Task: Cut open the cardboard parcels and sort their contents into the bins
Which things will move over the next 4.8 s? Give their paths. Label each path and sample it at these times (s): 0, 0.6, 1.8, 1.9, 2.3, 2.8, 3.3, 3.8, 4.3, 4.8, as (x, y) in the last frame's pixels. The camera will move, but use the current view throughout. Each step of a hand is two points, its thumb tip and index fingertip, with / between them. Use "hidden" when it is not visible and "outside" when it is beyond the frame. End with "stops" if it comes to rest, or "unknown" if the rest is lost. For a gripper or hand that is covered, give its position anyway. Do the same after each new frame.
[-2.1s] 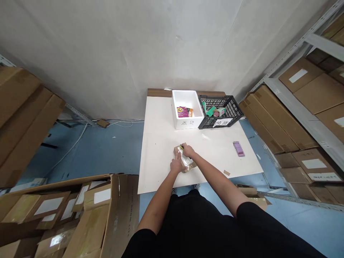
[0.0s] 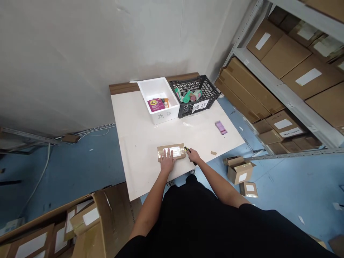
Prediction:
small cardboard parcel: (171, 152) (171, 152) (175, 150) (181, 148) (185, 145) (183, 142) stops
black and yellow utility knife: (190, 155) (188, 152) (189, 137) (189, 132) (202, 140) (207, 133) (208, 137) (209, 137) (208, 136) (210, 138)
left hand: (175, 159)/(173, 149) (174, 159)/(173, 150) (171, 159)/(167, 152) (176, 161)/(176, 154) (184, 155)/(186, 143) (189, 146)/(182, 140) stops
right hand: (186, 150)/(187, 153) (187, 152)/(188, 153) (181, 143)/(188, 139) (181, 138)/(187, 134) (193, 146)/(198, 142) (198, 131)/(199, 135) (196, 136)/(198, 140) stops

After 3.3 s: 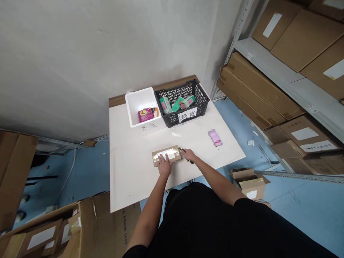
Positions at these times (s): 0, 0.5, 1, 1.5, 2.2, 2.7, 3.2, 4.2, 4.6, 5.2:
small cardboard parcel: (167, 156) (166, 155) (166, 155) (167, 156) (167, 156) (168, 158) (168, 161) stops
black and yellow utility knife: (187, 156) (187, 156) (186, 155) (188, 157) (196, 162) (201, 155) stops
left hand: (172, 160)/(166, 154) (173, 160)/(166, 154) (173, 160)/(166, 154) (172, 160)/(166, 154) (167, 158)/(163, 153) (167, 162)/(158, 158) (164, 161)/(160, 164) (163, 163)/(164, 166) (159, 164)/(157, 163) (169, 174)/(170, 177)
right hand: (180, 151)/(182, 155) (182, 150)/(184, 155) (180, 150)/(182, 154) (180, 153)/(183, 157) (192, 156)/(194, 158) (177, 155)/(181, 150) (171, 156)/(174, 150) (174, 160)/(179, 146) (180, 159)/(184, 149) (178, 160)/(174, 149)

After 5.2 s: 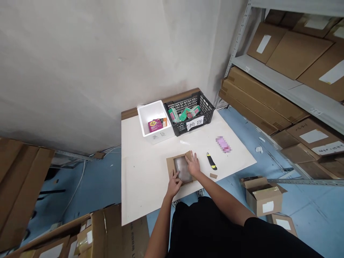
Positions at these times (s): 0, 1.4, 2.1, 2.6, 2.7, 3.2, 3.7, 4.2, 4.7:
small cardboard parcel: (181, 168) (168, 174) (176, 174) (166, 173) (167, 174) (164, 173) (164, 176) (163, 176) (156, 180)
white and pale green product box: hidden hidden hidden hidden hidden (162, 179) (157, 178) (152, 178) (139, 185)
clear bubble wrap: (182, 168) (164, 173) (172, 173) (171, 174) (171, 174) (170, 176) (166, 174) (162, 174) (154, 177)
left hand: (182, 181)/(182, 185) (165, 194)/(165, 194) (172, 193)/(170, 190) (166, 192)/(170, 190) (167, 193)/(172, 191) (160, 185)/(163, 177) (152, 186)/(152, 178) (148, 187)/(148, 179) (149, 193)/(145, 183)
right hand: (189, 166)/(184, 156) (162, 180)/(162, 164) (169, 177)/(171, 163) (168, 175)/(168, 165) (171, 175)/(172, 165) (172, 177)/(176, 167) (168, 176)/(171, 163) (162, 178)/(165, 168) (155, 180)/(154, 175)

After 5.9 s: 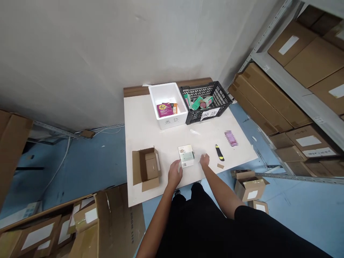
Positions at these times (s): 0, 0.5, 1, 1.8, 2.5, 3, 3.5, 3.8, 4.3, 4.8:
white and pale green product box: (186, 156) (187, 154) (192, 151) (197, 137) (177, 128) (177, 129) (173, 109) (167, 111) stops
left hand: (179, 168)/(180, 160) (185, 163)/(183, 161) (190, 157)/(187, 155) (204, 143)/(198, 132) (183, 145)/(176, 133) (177, 139)/(170, 128) (171, 114)/(164, 106) (164, 112)/(159, 105) (171, 126)/(172, 121) (166, 127)/(168, 123)
right hand: (202, 154)/(205, 153) (196, 170)/(190, 159) (202, 156)/(200, 150) (208, 146)/(204, 138) (187, 148)/(185, 136) (183, 140)/(183, 129) (185, 111)/(185, 104) (187, 107)/(187, 101) (195, 118)/(193, 111) (190, 115)/(190, 113)

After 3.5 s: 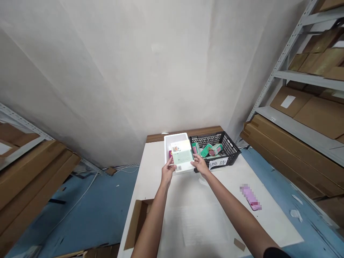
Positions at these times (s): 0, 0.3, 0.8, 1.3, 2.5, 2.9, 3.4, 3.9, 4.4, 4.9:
small cardboard parcel: (140, 222) (140, 222) (140, 222) (140, 222) (140, 222) (140, 222) (144, 230) (153, 226) (188, 212) outside
clear bubble wrap: (202, 226) (202, 226) (202, 226) (202, 226) (202, 226) (185, 222) (150, 201) (169, 207) (189, 213) outside
left hand: (176, 164)/(172, 156) (172, 160)/(170, 153) (179, 173)/(181, 167) (174, 174)/(177, 169) outside/(181, 240) (187, 253)/(195, 238) (147, 242)/(147, 230) (153, 252)/(154, 247) (185, 235)/(186, 237) outside
right hand: (189, 162)/(190, 155) (194, 155)/(194, 149) (204, 166)/(202, 158) (198, 163)/(199, 160) (214, 237)/(215, 221) (190, 228)/(191, 226) (149, 215)/(150, 213) unknown

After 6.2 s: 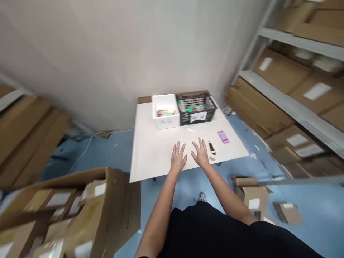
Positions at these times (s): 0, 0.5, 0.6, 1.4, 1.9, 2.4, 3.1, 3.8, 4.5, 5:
larger cardboard parcel with several white labels: (83, 226) (83, 226) (83, 226) (96, 230) (105, 228) (105, 228) (93, 232) (86, 210) (167, 154) (168, 148)
left hand: (185, 156)/(185, 144) (97, 210)/(83, 203) (87, 224)/(70, 220) (109, 221)/(91, 220) (92, 249)/(75, 245) (94, 240)/outside outside (70, 239)/(30, 254) (165, 171)/(151, 164) (170, 163)/(160, 154)
right hand: (193, 152)/(192, 143) (101, 198)/(90, 193) (89, 209)/(75, 206) (98, 206)/(78, 211) (109, 210)/(89, 216) (104, 217)/(89, 214) (75, 232)/(63, 224) (96, 204)/(83, 192) (182, 164)/(181, 155) (185, 159)/(183, 148)

